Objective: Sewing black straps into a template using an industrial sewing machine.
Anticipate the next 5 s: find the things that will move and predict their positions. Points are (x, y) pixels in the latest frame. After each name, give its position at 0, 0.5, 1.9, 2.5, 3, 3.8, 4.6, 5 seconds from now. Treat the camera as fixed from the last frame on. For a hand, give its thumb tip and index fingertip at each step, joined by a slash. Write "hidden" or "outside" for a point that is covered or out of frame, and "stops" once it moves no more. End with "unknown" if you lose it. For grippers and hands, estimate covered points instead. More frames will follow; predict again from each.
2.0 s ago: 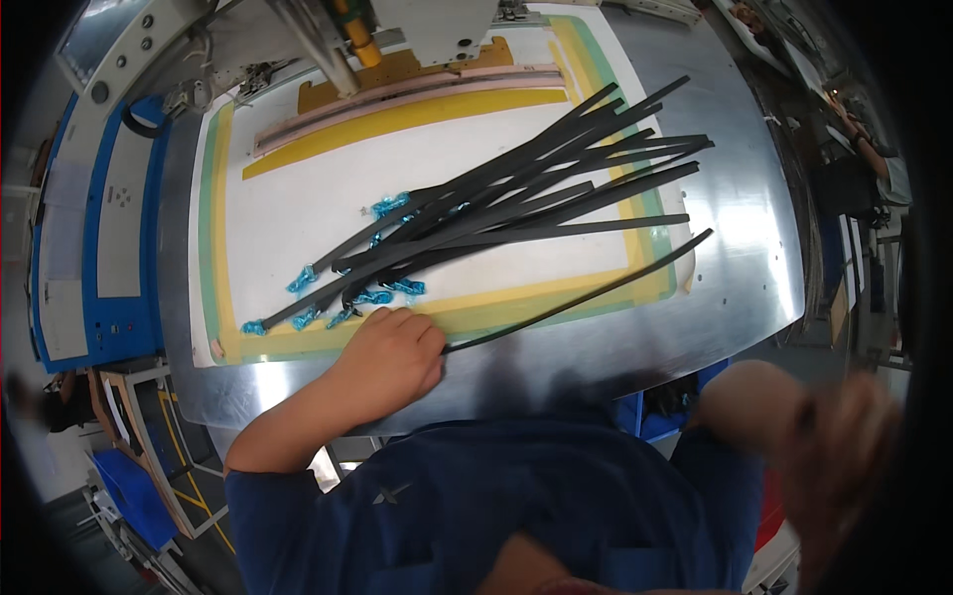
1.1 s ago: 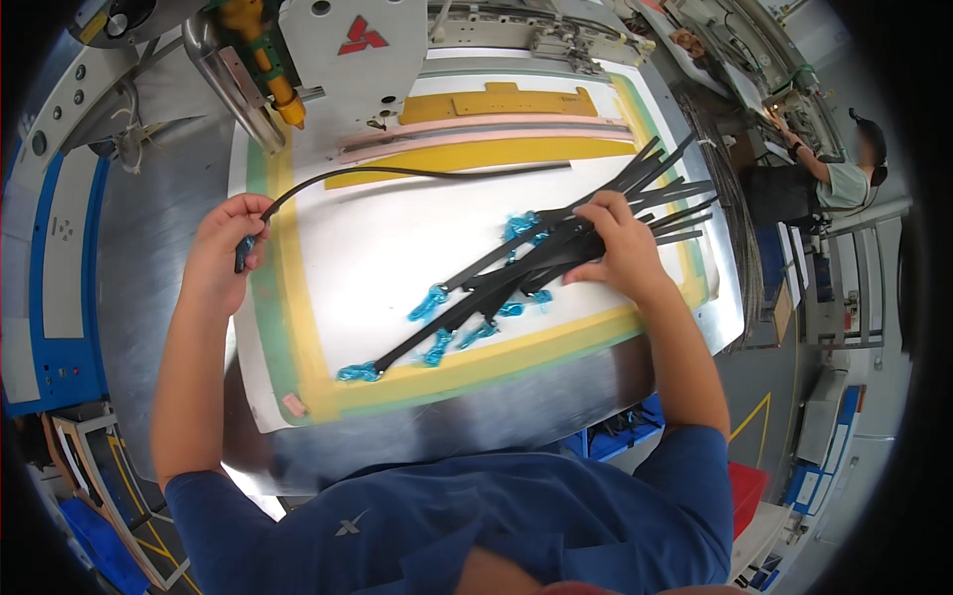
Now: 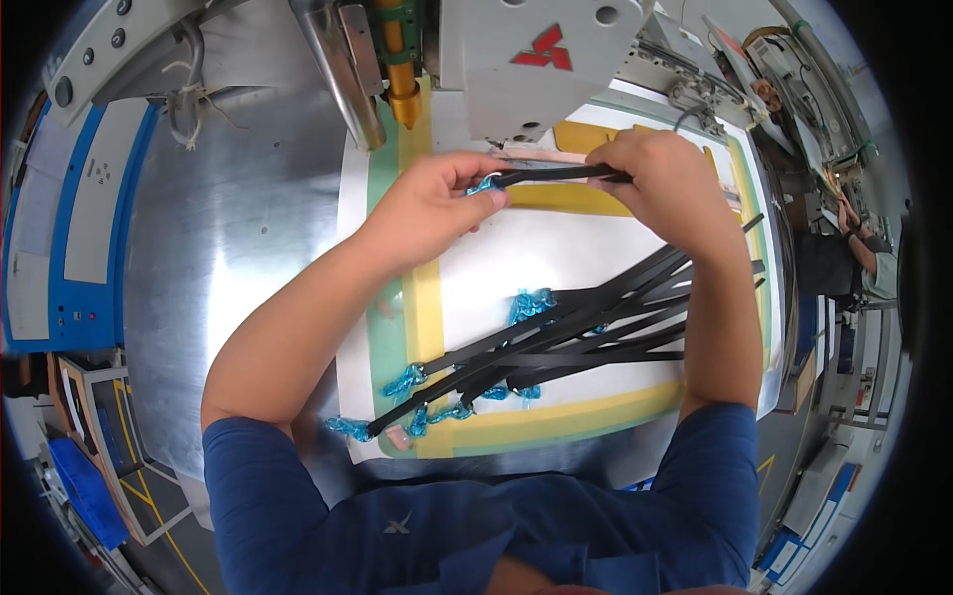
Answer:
black strap with blue-wrapped clasp: (588, 173) (558, 199) (562, 201) (569, 224) (566, 203) (549, 189) (598, 178) (592, 172)
black thread snips: hidden (593, 218) (615, 226) (620, 250) (623, 226) (581, 214) (547, 192) (557, 183)
left hand: (500, 211)/(512, 183) (499, 207)/(508, 208) (499, 183)/(521, 225) (512, 231)/(521, 246) (512, 211)/(533, 240) (490, 218)/(503, 201) (499, 211)/(500, 157) (474, 190)/(480, 155)
right hand: (601, 183)/(598, 164) (555, 220)/(558, 178) (563, 230)/(575, 180) (563, 253)/(579, 193) (568, 233)/(582, 178) (580, 209)/(576, 184) (549, 194)/(530, 175) (556, 184)/(535, 164)

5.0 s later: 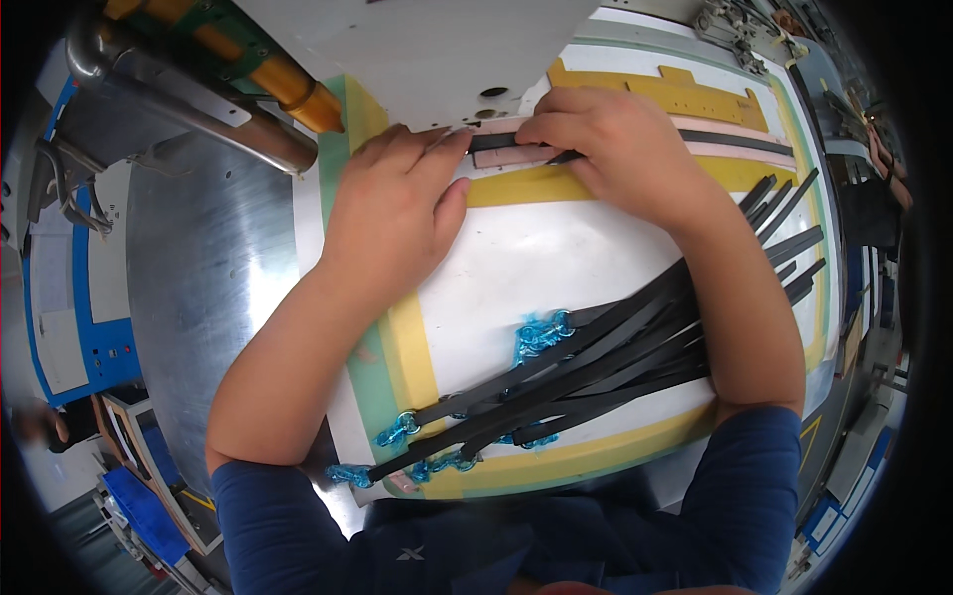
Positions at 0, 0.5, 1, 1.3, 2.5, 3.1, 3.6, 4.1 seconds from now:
black strap with blue-wrapped clasp: (610, 138) (612, 135) (619, 138) (616, 137) (628, 134) (623, 137) (596, 130) (632, 129)
left hand: (456, 183)/(456, 137) (435, 176)/(469, 140) (437, 175)/(477, 144) (438, 177)/(480, 142) (439, 181)/(479, 138) (442, 178)/(479, 137) (433, 175)/(471, 135) (419, 177)/(460, 137)
right hand: (565, 157)/(533, 135) (561, 142)/(526, 134) (568, 140)/(531, 134) (571, 136)/(532, 130) (517, 128)/(516, 115) (531, 132)/(540, 98) (697, 130)/(713, 104) (770, 151)/(794, 143)

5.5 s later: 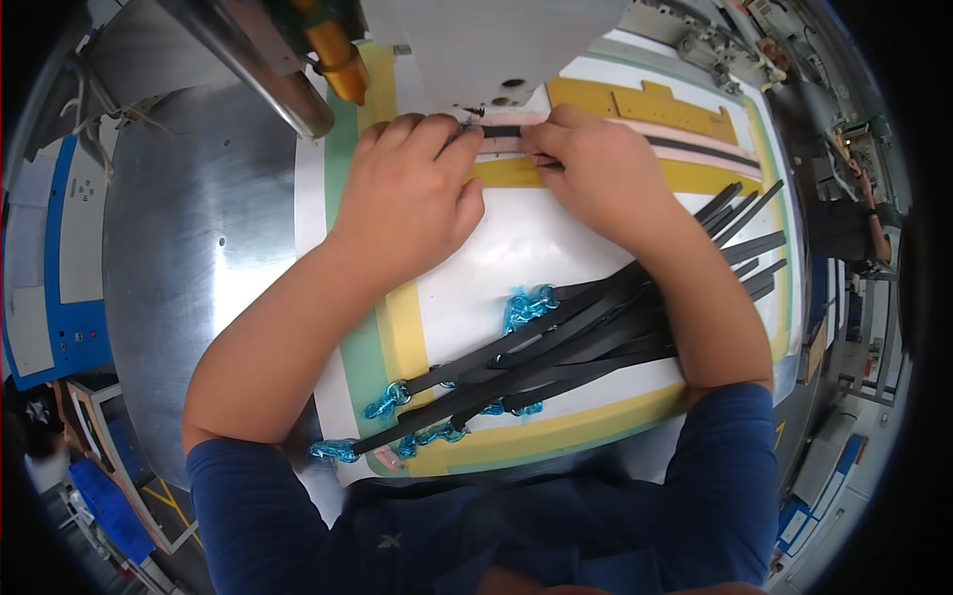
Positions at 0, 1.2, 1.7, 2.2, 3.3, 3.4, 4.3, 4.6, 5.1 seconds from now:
black strap with blue-wrapped clasp: (596, 137) (622, 137) (612, 135) (612, 135) (630, 138) (627, 138) (611, 132) (597, 128) (599, 123)
black thread snips: (545, 161) (521, 168) (516, 171) (519, 170) (522, 166) (544, 165) (579, 160) (639, 163) (664, 165)
left hand: (461, 185)/(473, 140) (463, 187)/(460, 135) (461, 186)/(458, 132) (462, 187)/(460, 134) (494, 188)/(482, 144) (489, 186)/(476, 141) (554, 194)/(515, 137) (558, 192)/(515, 132) (570, 187)/(537, 124)
right hand: (548, 165)/(540, 149) (536, 164)/(522, 153) (533, 169)/(520, 149) (536, 162)/(523, 158) (535, 173)/(531, 143) (549, 169)/(536, 140) (590, 168)/(575, 136) (651, 165)/(626, 135) (671, 166)/(651, 138)

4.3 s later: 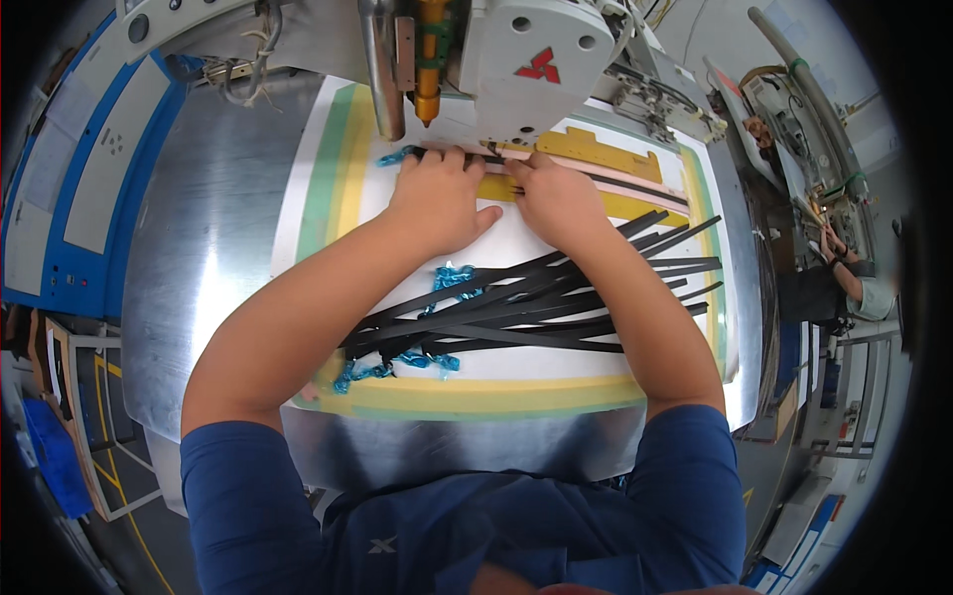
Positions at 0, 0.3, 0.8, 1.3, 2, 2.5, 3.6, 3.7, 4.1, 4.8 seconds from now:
black strap with blue-wrapped clasp: (543, 167) (534, 165) (535, 161) (542, 161) (539, 160) (538, 161) (534, 159) (533, 159) (528, 158) (524, 157)
black thread snips: (518, 189) (571, 196) (594, 199) (588, 201) hidden hidden hidden hidden hidden (651, 189)
left hand: (491, 210)/(469, 167) (496, 209)/(470, 164) (505, 206)/(486, 159) (572, 217)/(557, 169) (555, 205)/(537, 166) (582, 207)/(563, 172) (633, 218)/(612, 179) (633, 218)/(612, 179) (608, 212)/(587, 174) (483, 190)/(475, 151)
right hand: (525, 195)/(518, 172) (580, 197)/(563, 174) (598, 199)/(585, 178) (599, 200)/(583, 177) (670, 210)/(653, 193) (662, 211)/(646, 191) (657, 217)/(644, 195) (654, 216)/(643, 193) (651, 212)/(641, 188) (650, 200)/(645, 172)

